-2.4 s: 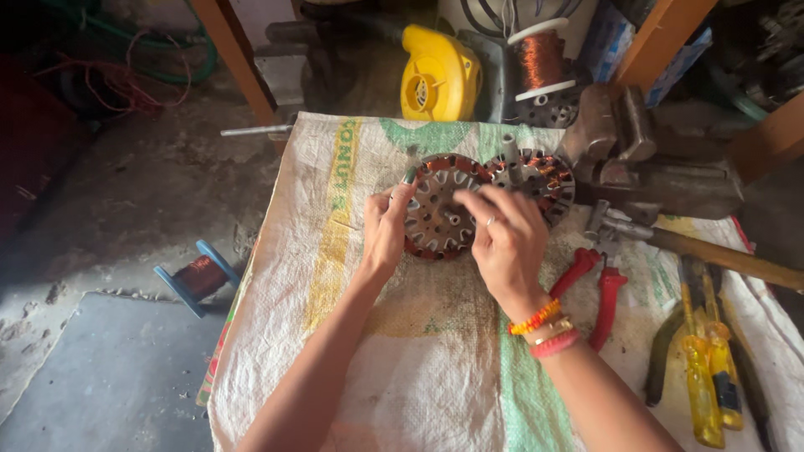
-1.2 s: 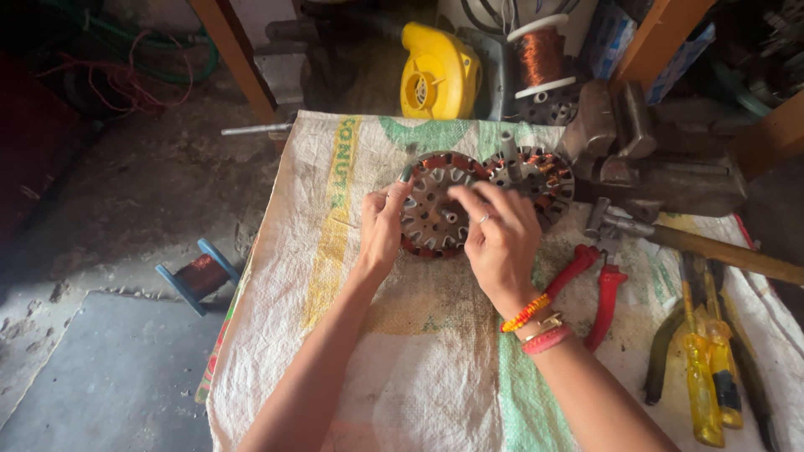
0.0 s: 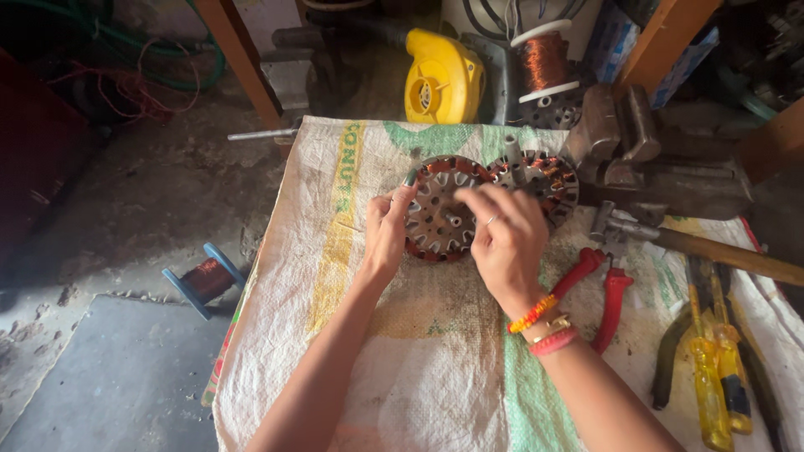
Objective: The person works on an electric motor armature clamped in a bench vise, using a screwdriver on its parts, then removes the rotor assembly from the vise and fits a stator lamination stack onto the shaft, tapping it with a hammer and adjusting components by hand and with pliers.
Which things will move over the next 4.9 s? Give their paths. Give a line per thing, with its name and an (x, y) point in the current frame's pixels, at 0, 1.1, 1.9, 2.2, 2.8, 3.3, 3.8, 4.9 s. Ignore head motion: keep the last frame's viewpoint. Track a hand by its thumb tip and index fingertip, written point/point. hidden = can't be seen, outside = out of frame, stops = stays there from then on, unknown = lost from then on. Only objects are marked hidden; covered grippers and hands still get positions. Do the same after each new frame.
flat rusty metal file: hidden (448, 208) (453, 202) (456, 207) (455, 207) (452, 209) (453, 210) (649, 269)
left hand: (407, 185)/(423, 205) (405, 193)/(417, 205) (389, 186)/(397, 214) (391, 186)/(405, 213) (392, 186)/(403, 216) (388, 188)/(398, 204) (388, 189)/(400, 208) (427, 208)/(429, 208)
right hand: (483, 213)/(460, 193) (483, 215)/(459, 192) (485, 212)/(460, 196) (481, 223)/(463, 199) (481, 220)/(465, 200) (479, 221)/(463, 200) (478, 220)/(465, 201) (593, 213)/(604, 189)

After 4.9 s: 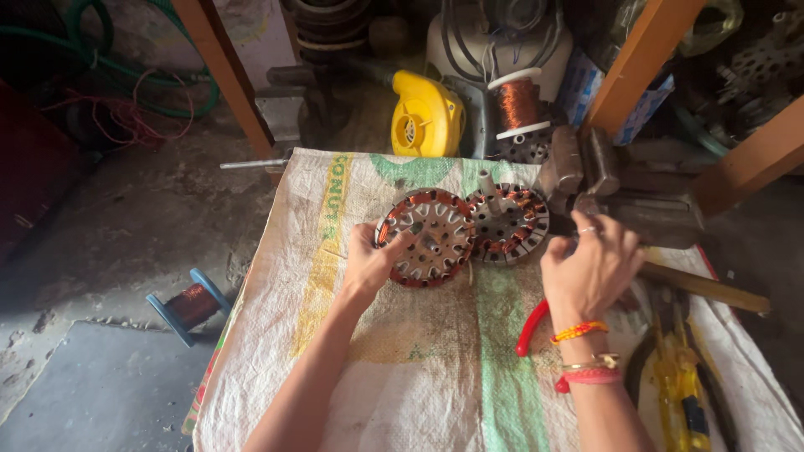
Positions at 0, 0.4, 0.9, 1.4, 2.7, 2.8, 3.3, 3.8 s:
round stator with full copper winding ring: (426, 237) (370, 211) (353, 185) (365, 178) stops
dark partly wound stator with long shaft: (505, 222) (505, 222) (505, 222) (505, 222) (441, 288) (439, 290) (432, 280) (434, 277)
flat rusty metal file: (623, 295) (623, 296) (624, 295) (622, 287) (607, 272) (607, 272) (605, 244) (557, 222)
left hand: (412, 235)/(414, 235) (358, 200)/(358, 197) (347, 173)/(350, 165) (347, 182)/(326, 160) (464, 253)/(458, 238) (458, 270)/(457, 247) (434, 282)/(429, 221) (435, 275)/(430, 235)
right hand: (570, 241)/(579, 218) (556, 243)/(562, 222) (555, 244)/(559, 225) (548, 242)/(553, 225) (498, 256)/(481, 231) (503, 258)/(487, 231) (597, 252)/(619, 223) (562, 228)/(550, 206)

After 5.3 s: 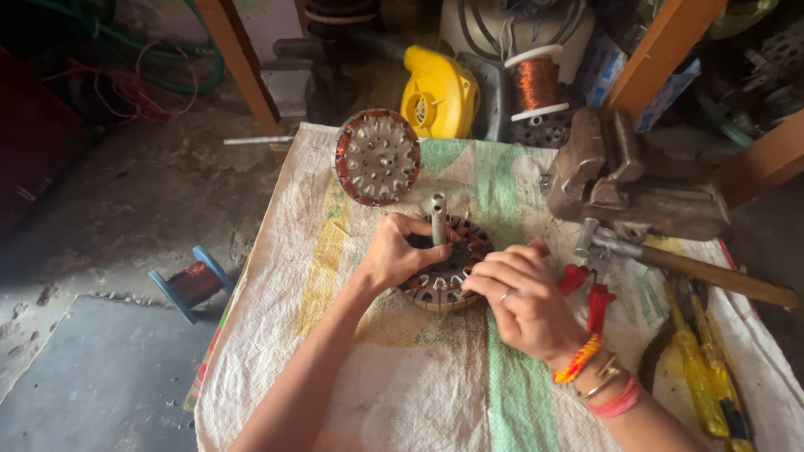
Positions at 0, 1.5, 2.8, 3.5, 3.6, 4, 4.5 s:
flat rusty metal file: (534, 249) (537, 259) (533, 266) (547, 267) (552, 259) (555, 265) (555, 265)
left hand: (446, 250)/(454, 236) (452, 258)/(437, 207) stops
right hand: (488, 273)/(470, 274) (485, 286)/(473, 286) stops

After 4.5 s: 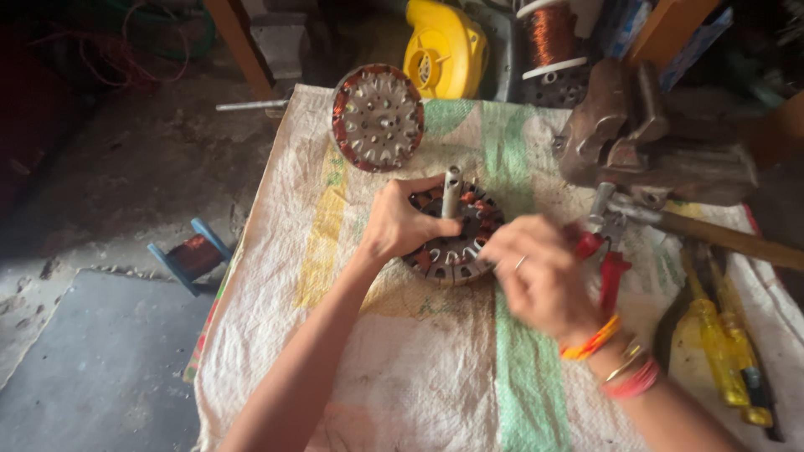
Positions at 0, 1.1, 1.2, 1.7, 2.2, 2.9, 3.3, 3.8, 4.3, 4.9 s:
flat rusty metal file: (565, 234) (549, 242) (574, 228) (496, 231) (511, 205) (510, 241) (560, 214) (559, 220) (549, 228) (545, 230)
left hand: (455, 230)/(443, 179) (454, 228)/(438, 177) (452, 226)/(435, 177) (450, 214)/(428, 169) (456, 210)/(449, 176) (457, 231)/(435, 173) (458, 232)/(427, 172) stops
right hand: (497, 256)/(485, 253) (494, 256)/(483, 255) (499, 248)/(486, 243) (506, 237)/(496, 220) (527, 219)/(526, 189) (497, 262)/(482, 255) (497, 255)/(481, 254) (496, 257)/(483, 256) (491, 261)/(475, 262) (489, 258)/(477, 262)

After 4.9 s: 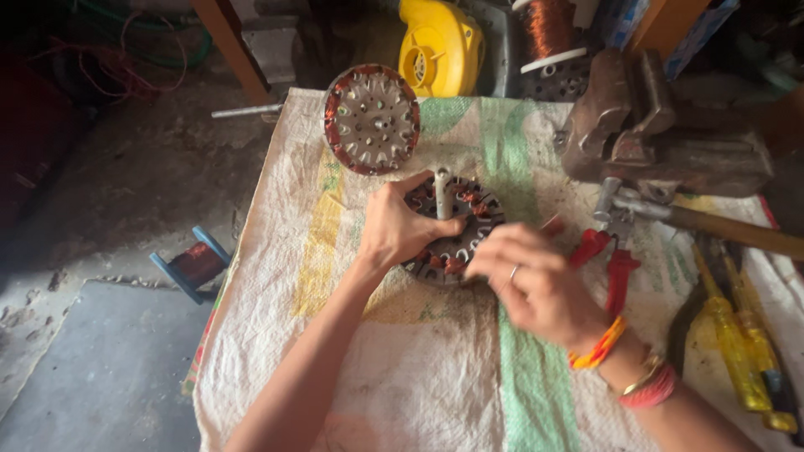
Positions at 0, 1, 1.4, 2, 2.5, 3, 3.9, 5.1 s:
flat rusty metal file: (549, 229) (541, 237) (578, 218) (582, 223) (584, 217) (585, 217) (555, 239) (551, 240)
right hand: (491, 258)/(479, 263) (486, 268)/(474, 268) (496, 256)/(480, 253) (497, 251)/(481, 254) (505, 251)/(488, 251) (508, 253)/(490, 249) (495, 265)/(481, 264) (493, 263)/(478, 268)

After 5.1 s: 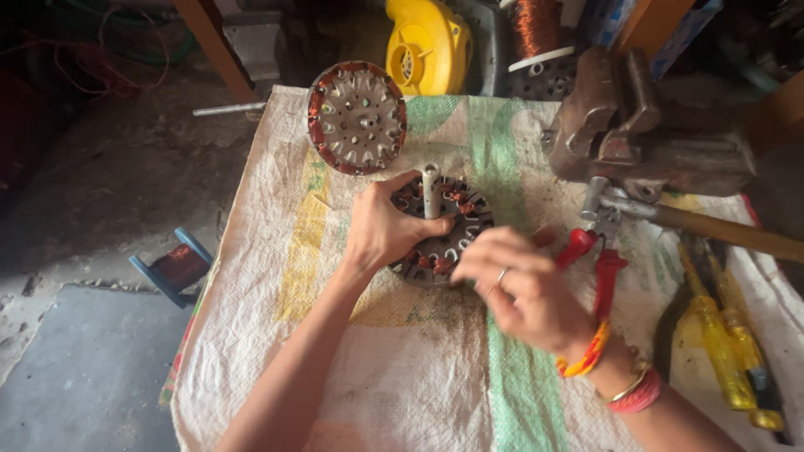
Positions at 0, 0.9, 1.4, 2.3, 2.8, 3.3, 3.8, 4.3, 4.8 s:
flat rusty metal file: (540, 240) (574, 224) (574, 225) (569, 232) (583, 233) (544, 244) (537, 250) (544, 245) (572, 242)
left hand: (442, 227)/(410, 173) (446, 226)/(414, 173) (447, 225)/(415, 173) (448, 225)/(416, 172) (445, 228)/(403, 145) (444, 231)/(444, 182) (446, 235)/(445, 185) (443, 226)/(438, 182) (445, 221)/(431, 157)
right hand: (482, 263)/(467, 268) (495, 252)/(479, 249) (493, 252)/(476, 249) (492, 256)/(479, 255) (510, 247)/(498, 240) (485, 261)/(472, 262) (477, 273)/(466, 272) (480, 268)/(469, 262) (493, 253)/(478, 247)

